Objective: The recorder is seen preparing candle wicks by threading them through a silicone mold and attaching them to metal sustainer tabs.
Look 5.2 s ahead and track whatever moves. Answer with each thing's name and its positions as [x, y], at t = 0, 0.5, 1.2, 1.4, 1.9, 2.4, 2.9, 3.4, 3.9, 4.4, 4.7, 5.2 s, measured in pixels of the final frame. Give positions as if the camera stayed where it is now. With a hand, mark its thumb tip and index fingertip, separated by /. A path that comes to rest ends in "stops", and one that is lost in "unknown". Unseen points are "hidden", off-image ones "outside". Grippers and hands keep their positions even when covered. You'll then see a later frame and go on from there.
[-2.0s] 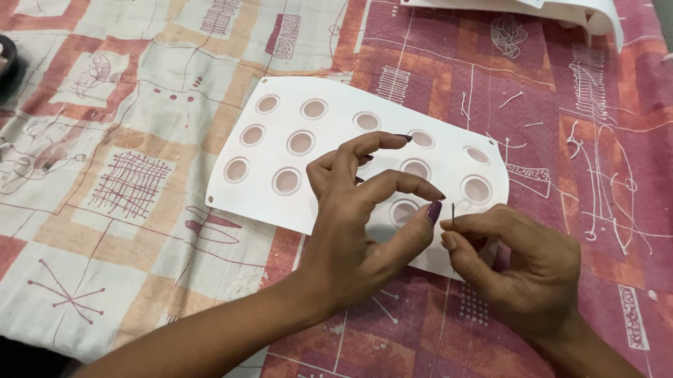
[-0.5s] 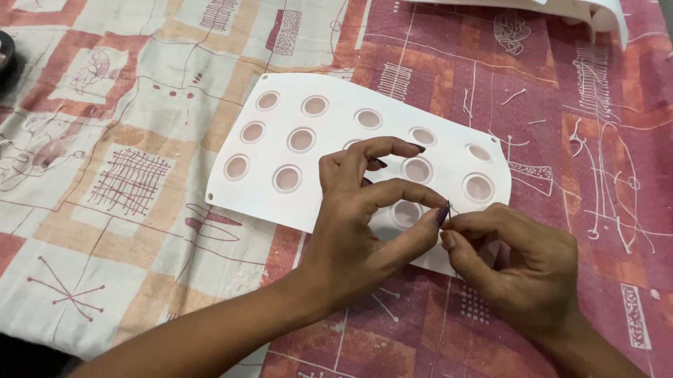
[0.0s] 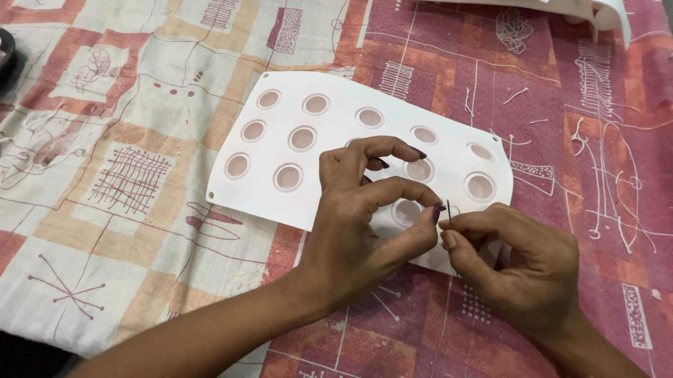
metal needle: [450, 220] [454, 222] [477, 222] [509, 206] hidden hidden hidden hidden hidden [516, 203] [464, 205] [458, 210]
short white candle wick: [454, 208] [448, 204] [466, 200] [474, 204] [454, 220] [456, 221] [455, 221] [456, 221] [458, 224] [453, 202] [448, 191] [448, 194]
left hand: [435, 224]/[433, 205] [425, 224]/[423, 168] [435, 214]/[445, 195] [437, 217]/[445, 200] [442, 234]/[446, 217] [440, 237]/[440, 226] [442, 237]/[441, 225] [439, 234]/[440, 223] [455, 248]/[448, 201] [436, 216]/[442, 202] [431, 205]/[440, 189] [433, 205]/[438, 192]
right hand: [450, 239]/[450, 225] [455, 239]/[453, 228] [477, 230]/[468, 223] [508, 216]/[494, 208] [462, 225]/[468, 210] [485, 215]/[492, 207] [467, 228]/[467, 212] [488, 219]/[486, 205] [474, 224]/[473, 213] [508, 214]/[482, 208] [466, 227]/[464, 202] [457, 233]/[459, 213]

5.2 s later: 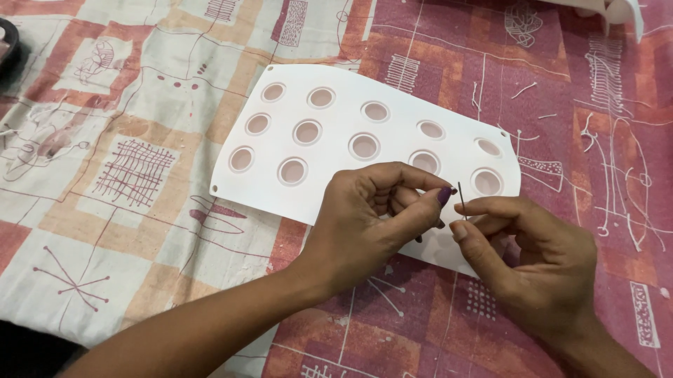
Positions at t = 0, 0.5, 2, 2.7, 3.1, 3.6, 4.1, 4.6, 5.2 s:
metal needle: [464, 207] [460, 210] [456, 214] [455, 218] stops
left hand: [438, 201]/[443, 188] [438, 203]/[444, 191] [438, 206]/[447, 198] [439, 207]/[446, 203] stops
right hand: [462, 230]/[464, 210] [459, 232]/[463, 213] [453, 234]/[454, 217] [454, 240]/[453, 219] [453, 240]/[454, 220] [451, 241]/[452, 222] stops

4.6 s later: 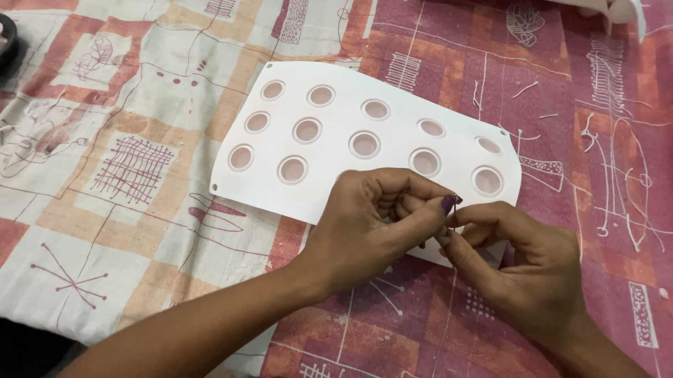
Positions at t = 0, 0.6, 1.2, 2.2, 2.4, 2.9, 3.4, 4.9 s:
metal needle: [455, 219] [455, 219] [468, 216] [465, 214] [470, 208] [475, 212] [605, 203] [478, 279]
short white candle wick: [455, 200] [455, 199] [449, 190] [465, 195] [464, 189] [456, 199] [604, 130] [485, 314]
left hand: [441, 209]/[450, 207] [441, 209]/[451, 203] [435, 222]/[452, 169] [443, 217]/[442, 198] [438, 212]/[438, 192] [457, 236]/[439, 144] [457, 279]/[497, 235] [447, 204]/[477, 182]
right hand: [452, 239]/[452, 223] [451, 237]/[451, 223] [458, 236]/[461, 217] [457, 231]/[464, 213] [464, 226]/[469, 211] [480, 241]/[476, 215] [630, 170]/[615, 158] [481, 260]/[472, 249]

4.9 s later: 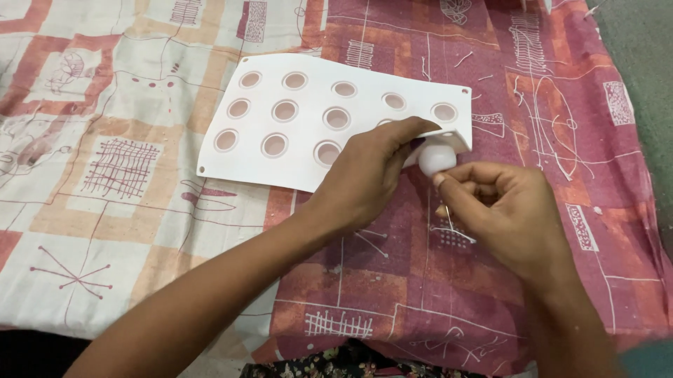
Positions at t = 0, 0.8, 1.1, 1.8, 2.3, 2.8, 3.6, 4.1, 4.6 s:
metal needle: [445, 206] [454, 190] [449, 191] [432, 147] [436, 136] [442, 123] [447, 93] [456, 89] [451, 95]
short white candle wick: [454, 232] [445, 239] [443, 231] [450, 219] [446, 226] [441, 195] [442, 132] [453, 118] [449, 134]
left hand: [411, 143]/[432, 125] [417, 157]/[444, 132] [423, 170]/[444, 135] [429, 172]/[455, 150] [431, 182]/[459, 161] [435, 192]/[453, 148] [427, 192]/[451, 153] [449, 191]/[487, 172] [452, 196]/[464, 182]
right hand: [444, 189]/[437, 184] [451, 197]/[440, 201] [451, 206]/[439, 204] [473, 131]/[468, 133] [442, 150]/[430, 138] [446, 107]/[439, 97] [448, 90]/[447, 77] [456, 82]/[460, 70] [452, 85]/[455, 73]

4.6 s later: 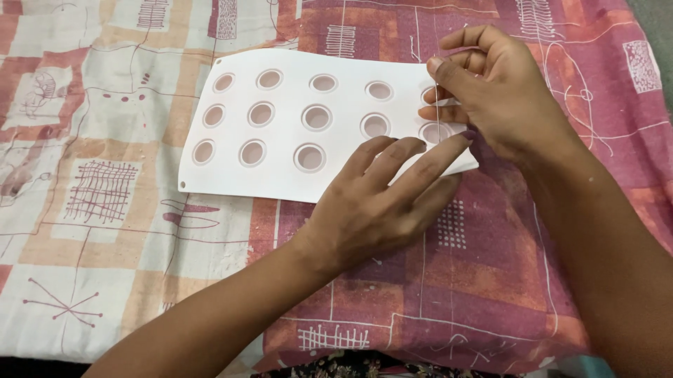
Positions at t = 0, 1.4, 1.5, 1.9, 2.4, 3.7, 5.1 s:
metal needle: [436, 73] [635, 16] [672, 42] hidden hidden hidden hidden
short white candle wick: [437, 118] outside outside hidden hidden hidden hidden
second white candle wick: hidden hidden hidden hidden hidden [546, 115] [385, 148]
left hand: [439, 190]/[451, 175] [433, 227]/[429, 222] [439, 240]/[457, 232] [510, 148]/[508, 134] [542, 83]/[530, 70] [528, 103]/[542, 94] [363, 162]/[364, 136]
right hand: [435, 62]/[441, 47] outside outside [637, 58]/[625, 60] [659, 53]/[650, 56] [565, 124]/[573, 111] [409, 155]/[406, 141]

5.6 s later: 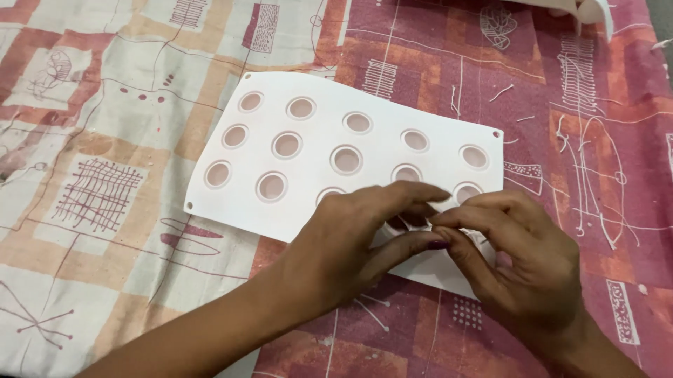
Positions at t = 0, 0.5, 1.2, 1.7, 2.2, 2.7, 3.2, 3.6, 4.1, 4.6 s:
metal needle: hidden hidden [466, 219] [436, 210] stops
second white candle wick: [444, 217] [441, 222] [425, 199] [424, 193] [425, 197] stops
left hand: [434, 246]/[439, 195] [422, 238]/[436, 223] [403, 209]/[421, 202] [408, 208]/[423, 200] [411, 209]/[420, 206] [410, 208]/[416, 207] [407, 210]/[415, 207] stops
right hand: [443, 233]/[446, 216] [445, 230]/[458, 217] [532, 249]/[506, 233] [444, 224]/[448, 217] [443, 235]/[447, 225] [443, 236]/[446, 230] stops

